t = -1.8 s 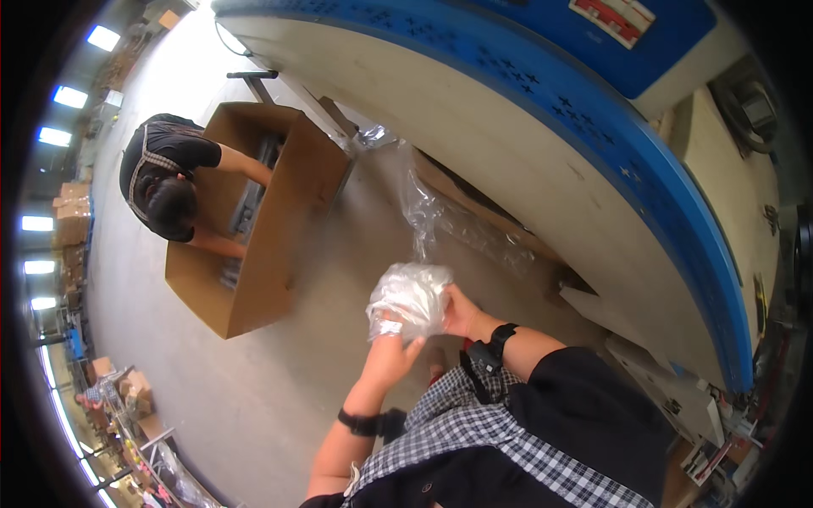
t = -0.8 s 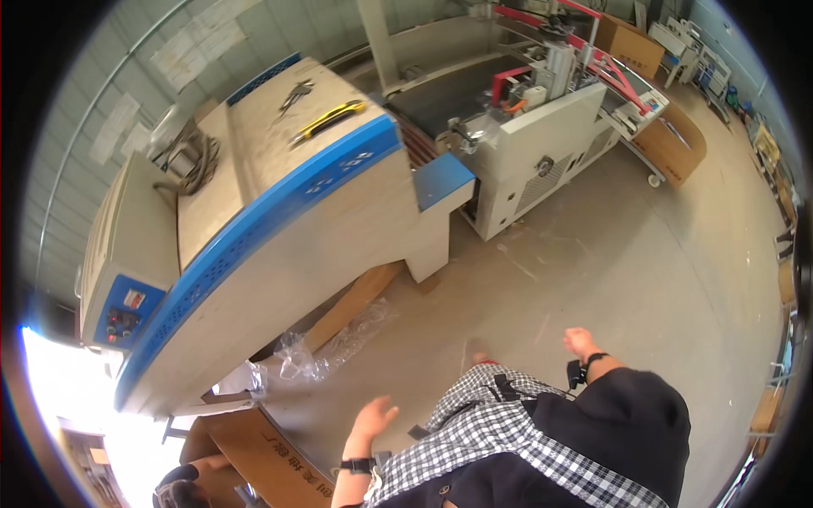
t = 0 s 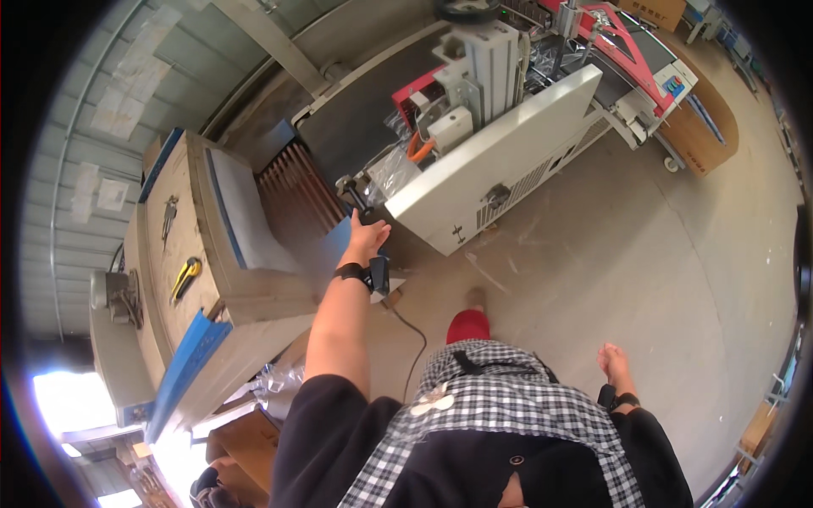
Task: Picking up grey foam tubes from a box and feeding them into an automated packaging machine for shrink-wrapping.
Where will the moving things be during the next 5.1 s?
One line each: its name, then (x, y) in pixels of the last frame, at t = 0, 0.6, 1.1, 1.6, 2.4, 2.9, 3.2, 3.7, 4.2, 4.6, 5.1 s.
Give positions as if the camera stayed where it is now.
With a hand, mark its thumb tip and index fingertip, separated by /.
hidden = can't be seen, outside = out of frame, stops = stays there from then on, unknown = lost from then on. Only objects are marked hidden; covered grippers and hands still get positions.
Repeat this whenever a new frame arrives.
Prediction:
long strip of clear film: (391, 171) (370, 289) (405, 287) hidden hidden hidden hidden hidden hidden hidden hidden
grey foam tube: hidden hidden hidden hidden (700, 146) (713, 77) (676, 27) (628, 14) (625, 17) (625, 17) hidden
left hand: (383, 226)/(357, 212) (373, 325)/(365, 322) (519, 346)/(511, 351) (706, 110)/(706, 114) (701, 106)/(695, 108) (682, 81)/(674, 83) (617, 36)/(608, 44) (603, 33)/(599, 36) (613, 36)/(608, 39) (646, 43)/(643, 47) (662, 47)/(658, 53)
right hand: (608, 345)/(605, 345) (628, 295)/(624, 302) (674, 199)/(671, 200) (719, 177)/(717, 177) (687, 151)/(684, 152) (723, 85)/(724, 85) (706, 42)/(701, 40) (635, 21)/(634, 22) (658, 56)/(658, 51) (677, 111)/(679, 107) (689, 104)/(688, 96)

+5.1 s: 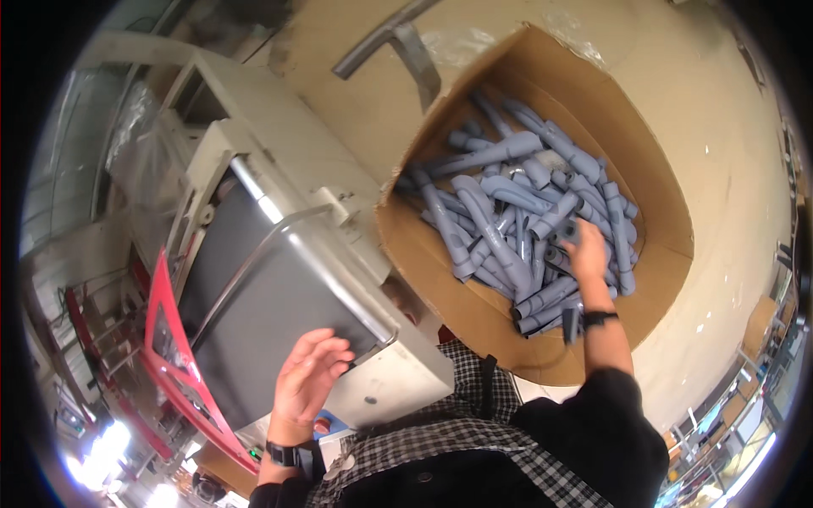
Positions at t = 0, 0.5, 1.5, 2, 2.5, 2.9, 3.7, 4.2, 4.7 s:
grey foam tube: (568, 234) (487, 218) (251, 236) (221, 264) (221, 264) (221, 264) (221, 264) hidden hidden
grey foam tube: hidden hidden hidden hidden (557, 218) (548, 232) (310, 345) (279, 260) (254, 237)
left hand: (311, 359)/(328, 331) (356, 385)/(393, 303) (207, 341)/(218, 324) (234, 350)/(241, 331) (295, 344)/(304, 319) (326, 348)/(333, 323) (357, 381)/(358, 347) (218, 343)/(233, 320) (214, 359)/(223, 344)
right hand: (567, 245)/(579, 221) (682, 332)/(681, 258) (288, 238)/(247, 208) (333, 251)/(323, 227) (530, 235)/(541, 242) (549, 221)/(540, 232) (402, 392)/(404, 335) (339, 291)/(300, 252) (288, 240)/(247, 212)

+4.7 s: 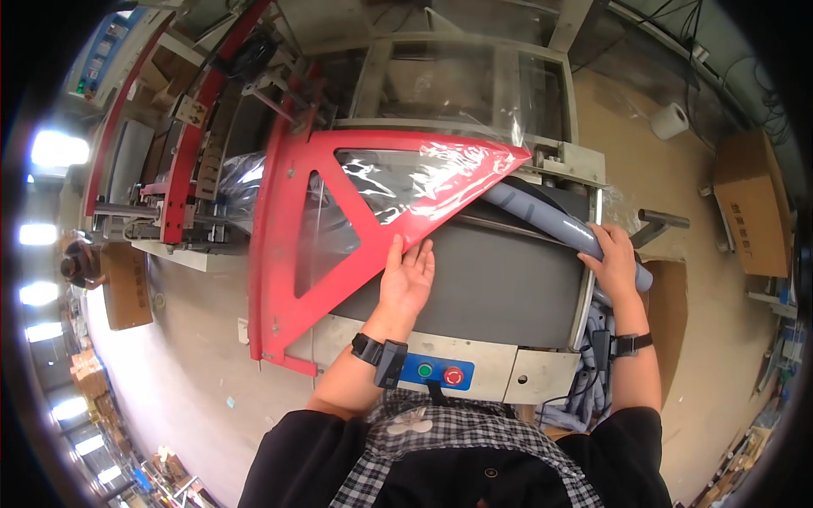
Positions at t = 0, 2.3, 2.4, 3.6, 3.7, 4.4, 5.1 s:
long strip of clear film: hidden (211, 182) (192, 199) (123, 315) (121, 314) (115, 275) (113, 257)
left hand: (396, 236)/(409, 234) (129, 350)/(133, 345) (121, 332)/(125, 326) (87, 326)/(86, 321) (85, 325)/(84, 320) (81, 303)/(81, 299) (79, 282)/(80, 283)
right hand: (586, 258)/(594, 225) (155, 206)/(161, 201) (127, 236)/(132, 234) (109, 282)/(111, 279) (109, 282)/(112, 279) (106, 261)/(109, 260) (110, 241)/(113, 241)

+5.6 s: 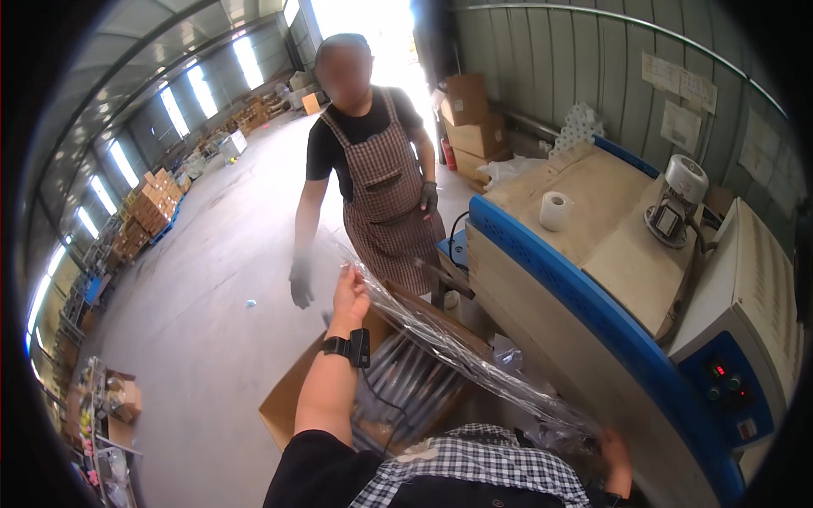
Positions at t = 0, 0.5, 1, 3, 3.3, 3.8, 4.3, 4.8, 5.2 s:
long strip of clear film: (464, 356) (484, 331) hidden hidden hidden hidden hidden hidden hidden
left hand: (349, 267)/(349, 262) (372, 267)/(373, 264) (418, 377)/(422, 373) unknown
right hand: (600, 436)/(601, 439) (606, 441)/(611, 440) (594, 463)/(618, 443) unknown

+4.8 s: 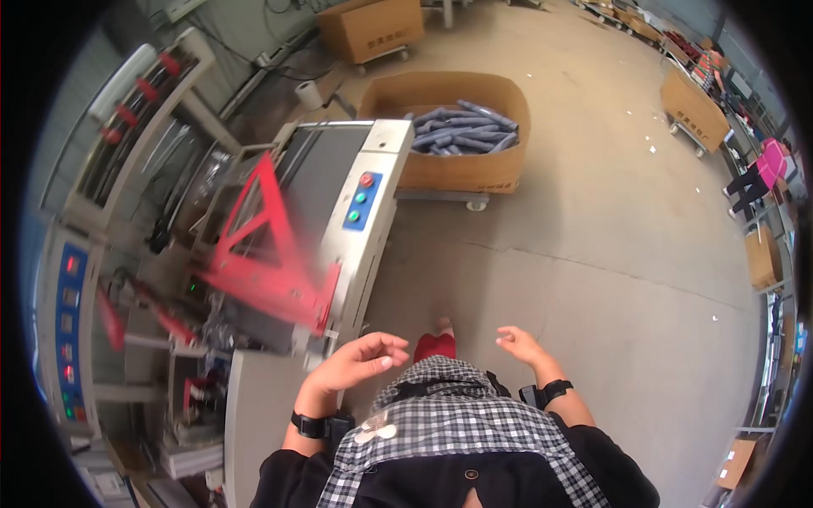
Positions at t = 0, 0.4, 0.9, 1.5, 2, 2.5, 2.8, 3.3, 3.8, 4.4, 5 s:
grey foam tube: hidden (486, 98) (489, 120) (463, 116) (314, 75) (267, 110) (241, 170) (253, 182) (300, 114) (312, 120) (307, 125)
left hand: (392, 360)/(405, 343) (452, 175)/(460, 175) (430, 156)/(430, 164) (439, 137)/(441, 146) (359, 97)/(360, 107) (241, 261)/(233, 271) (234, 328)/(255, 328) (266, 396)/(275, 390) (277, 390)/(287, 388) (307, 187)/(311, 195) (278, 200)/(284, 199)
right hand: (501, 339)/(503, 329) (565, 253)/(567, 252) (485, 176)/(492, 182) (489, 155)/(490, 164) (392, 107)/(380, 97) (325, 117)/(316, 119) (283, 164)/(270, 169) (322, 177)/(311, 189) (335, 109)/(322, 105) (345, 110)/(329, 104) (330, 119)/(315, 114)

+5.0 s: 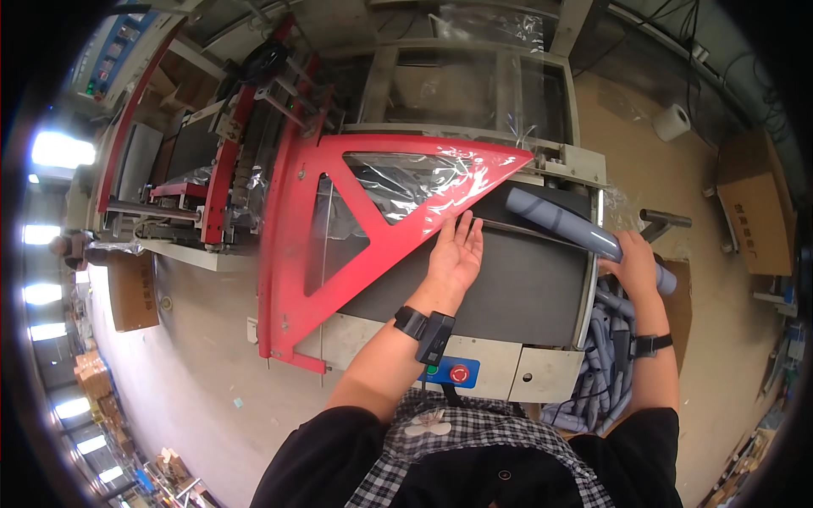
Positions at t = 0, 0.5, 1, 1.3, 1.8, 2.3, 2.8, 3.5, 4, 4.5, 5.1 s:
grey foam tube: (589, 236) (497, 195) (494, 211) hidden hidden hidden hidden hidden hidden hidden hidden
small scrap of clear film: hidden hidden hidden hidden hidden hidden hidden hidden hidden (154, 194) (160, 270)
left hand: (448, 215)/(460, 214) (458, 222)/(467, 220) (255, 248)/(249, 250) (265, 211)/(292, 226) (273, 212)/(291, 219) (274, 228)/(290, 223) (274, 232)/(284, 231) (313, 397)/(327, 389) (301, 394)/(310, 387) (151, 207)/(148, 189) (153, 271)/(157, 267)
right hand: (604, 264)/(615, 235) (517, 208)/(524, 177) (539, 247)/(541, 216) (483, 236)/(480, 192) (446, 270)/(442, 222) (422, 291)/(415, 263) (464, 409)/(470, 396) (381, 493)/(389, 490) (404, 473)/(409, 470) (365, 375)/(373, 374) (330, 372)/(337, 375)

